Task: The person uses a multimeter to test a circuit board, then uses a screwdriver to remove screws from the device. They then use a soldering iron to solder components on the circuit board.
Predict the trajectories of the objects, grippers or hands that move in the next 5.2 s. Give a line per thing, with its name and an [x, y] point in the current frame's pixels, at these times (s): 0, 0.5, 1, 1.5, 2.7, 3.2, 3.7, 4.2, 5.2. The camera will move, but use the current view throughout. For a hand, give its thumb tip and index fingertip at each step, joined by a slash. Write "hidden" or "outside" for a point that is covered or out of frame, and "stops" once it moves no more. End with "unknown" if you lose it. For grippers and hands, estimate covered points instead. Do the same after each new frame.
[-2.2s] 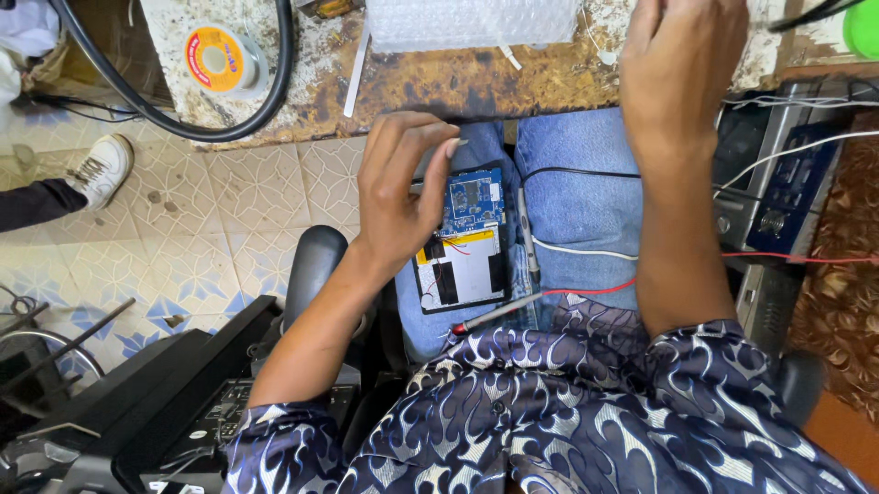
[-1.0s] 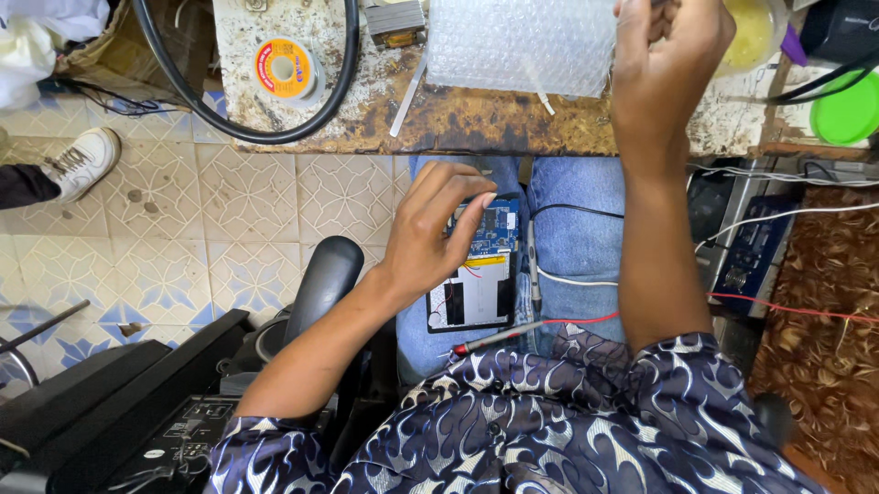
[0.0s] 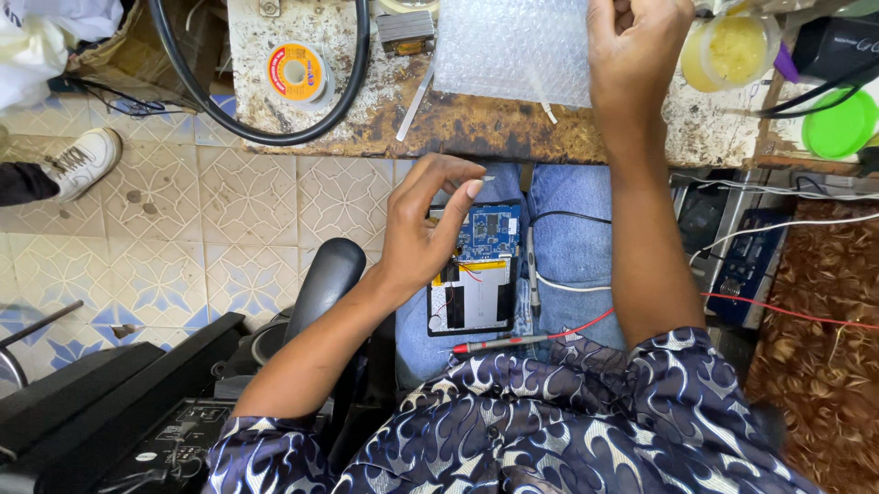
green-handled screwdriver: hidden [542, 84] [516, 178] [512, 181] [566, 205] [590, 270] [572, 276] [565, 274] [560, 272]
left hand: [474, 184]/[482, 178] [419, 151]/[436, 130] [413, 144]/[443, 141] [416, 146]/[440, 146] [479, 185]/[490, 173] [502, 250]/[489, 194] [496, 254]/[489, 201] stops
right hand: outside/[626, 40] [574, 113]/[575, 91] [549, 198]/[549, 177] [543, 200]/[542, 177] [603, 214]/[604, 202] [609, 277]/[608, 272] [591, 283]/[588, 277] [587, 281]/[585, 275] [581, 280]/[580, 274]

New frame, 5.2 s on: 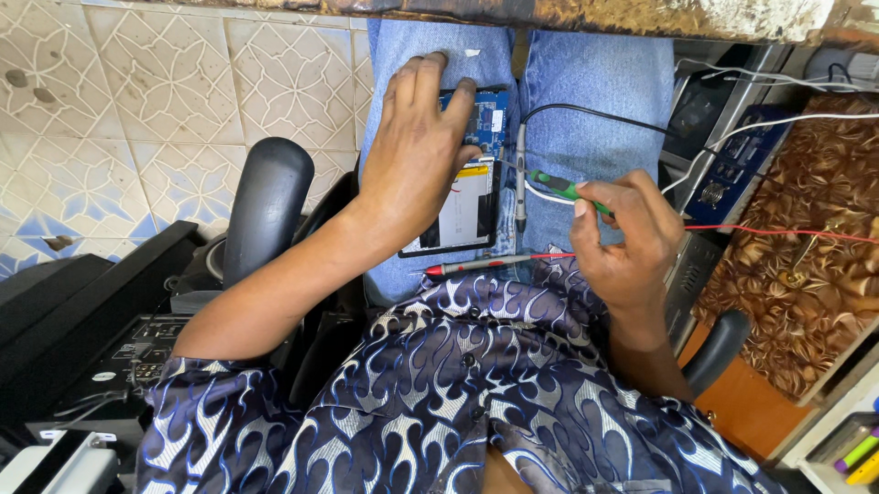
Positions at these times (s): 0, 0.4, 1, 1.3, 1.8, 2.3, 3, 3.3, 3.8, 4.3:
green-handled screwdriver: [558, 185] [554, 189] [547, 187] [539, 183] [546, 172] [551, 171] [657, 163] [558, 122] stops
left hand: [475, 156]/[467, 87] [475, 155]/[466, 87] [473, 155]/[462, 87] [472, 159]/[459, 86] [471, 159]/[460, 86] [467, 152]/[461, 82] [466, 109]/[457, 83] [478, 123]/[474, 111] [476, 120]/[474, 112] [471, 122]/[467, 113]
right hand: [583, 196]/[582, 188] [577, 199]/[571, 192] [537, 197]/[565, 196] [535, 191]/[559, 185] [539, 176]/[584, 194] [537, 178]/[569, 175] [639, 145]/[614, 165] [528, 110]/[512, 121] [533, 123]/[507, 121] [528, 116]/[507, 125]

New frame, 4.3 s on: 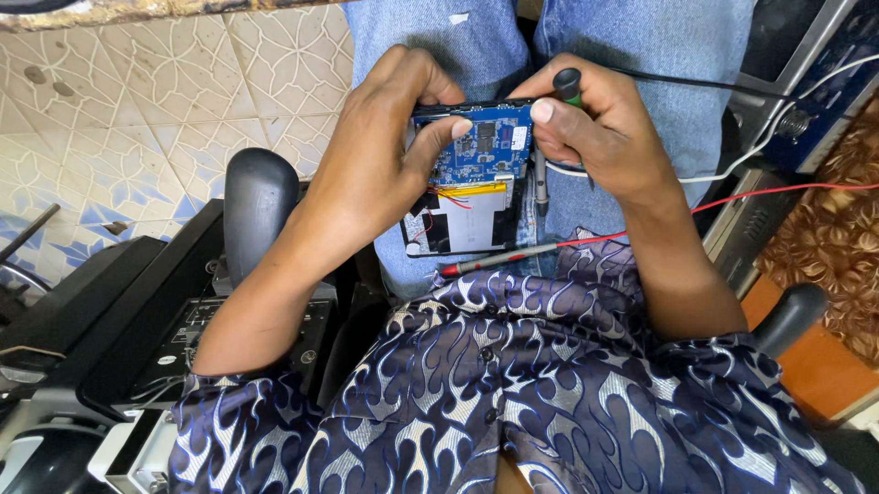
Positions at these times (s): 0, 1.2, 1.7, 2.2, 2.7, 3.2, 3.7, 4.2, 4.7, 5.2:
green-handled screwdriver: [574, 107] hidden hidden hidden outside outside outside outside outside outside
left hand: [460, 120]/[453, 111] [462, 112]/[435, 94] [455, 111]/[437, 85] [343, 49]/outside [362, 9]/outside outside outside outside outside outside

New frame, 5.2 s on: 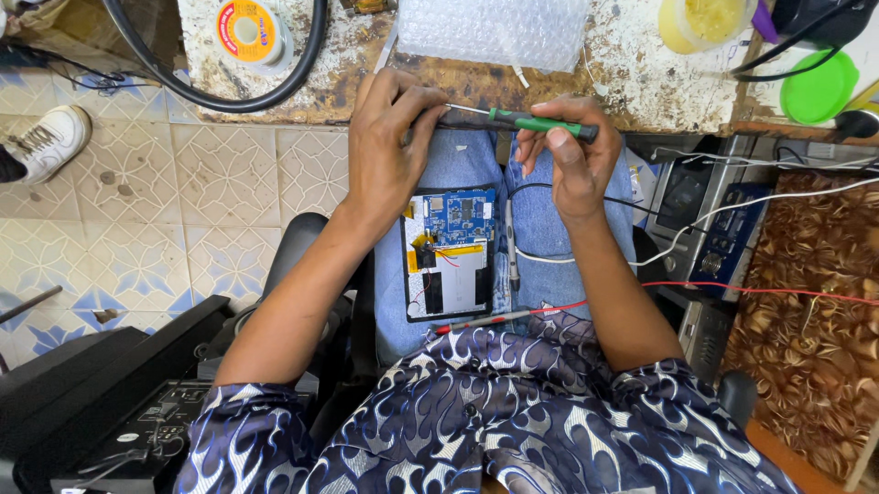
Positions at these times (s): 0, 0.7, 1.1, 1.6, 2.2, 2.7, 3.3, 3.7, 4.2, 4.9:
green-handled screwdriver: [529, 122] [528, 122] [559, 123] [569, 190] [555, 183] [581, 216] [568, 213] [564, 210] [553, 209] [537, 211]
left hand: [443, 103]/[446, 99] [448, 108]/[443, 79] [456, 142]/[438, 145] [455, 204]/[443, 184] [456, 201]/[452, 187] [477, 208]/[466, 200] [466, 205]/[455, 202] stops
right hand: [554, 131]/[538, 114] [553, 130]/[539, 113] [593, 132]/[585, 121] [590, 183]/[589, 181] [571, 175]/[568, 174] [609, 221]/[610, 210] [594, 213]/[596, 207] [588, 208]/[588, 202] [571, 212]/[576, 203] [554, 217]/[560, 208]

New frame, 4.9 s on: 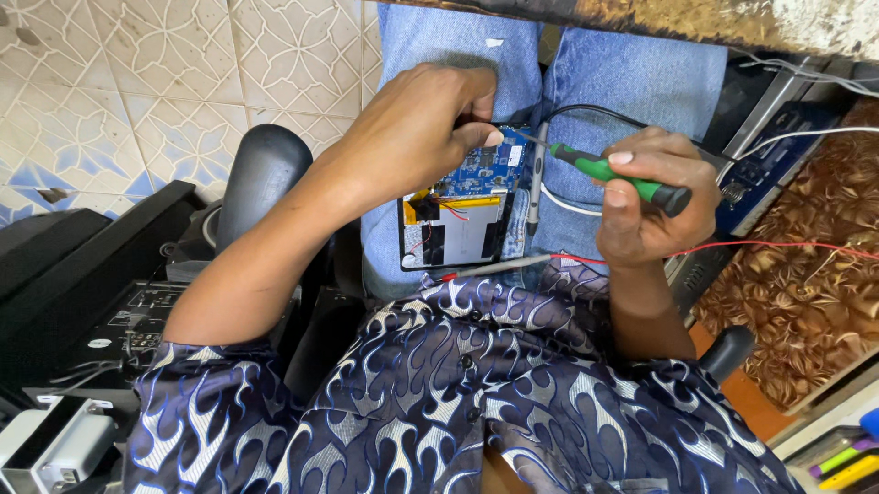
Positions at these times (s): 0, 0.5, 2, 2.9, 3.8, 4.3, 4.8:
green-handled screwdriver: [596, 167] [567, 179] [571, 152] [575, 152] [591, 41] [602, 95] [595, 100]
opened tablet with blue circuit board: [459, 199] [457, 200] [450, 213] [450, 215] [459, 216] stops
left hand: [492, 136]/[472, 134] [487, 133]/[467, 131] [478, 126]/[458, 124] [483, 129]/[453, 128] [502, 51]/[453, 85] outside outside/[488, 12]
right hand: [623, 186]/[627, 164] [569, 200]/[580, 179] [568, 164]/[598, 144] [553, 152]/[597, 151] [592, 66]/[604, 34] [623, 139]/[631, 112] [612, 139]/[628, 110]

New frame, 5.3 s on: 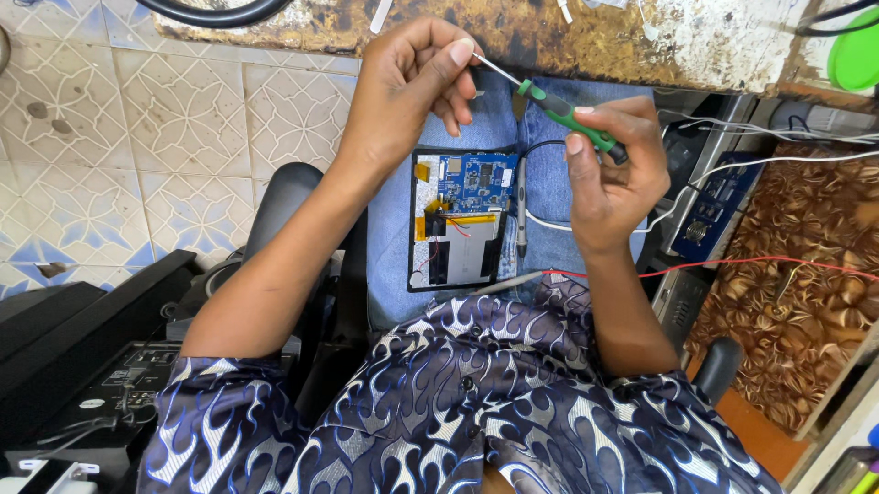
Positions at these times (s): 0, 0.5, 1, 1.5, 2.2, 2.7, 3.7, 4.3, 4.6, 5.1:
green-handled screwdriver: [560, 111] [580, 116] [570, 167] [529, 176] [522, 176] [523, 165] [515, 158] stops
left hand: [468, 48]/[475, 61] [482, 58]/[495, 61] [448, 155]/[448, 143] [443, 160]/[442, 157] [444, 161]/[444, 156] [436, 157]/[439, 153] stops
right hand: [579, 132]/[579, 117] [606, 133]/[607, 123] [593, 176]/[601, 169] [541, 183]/[548, 178] [533, 181]/[539, 177] [513, 165]/[558, 175] [508, 169]/[519, 140] [508, 166]/[521, 159] [501, 153]/[545, 166] [498, 161]/[528, 158]

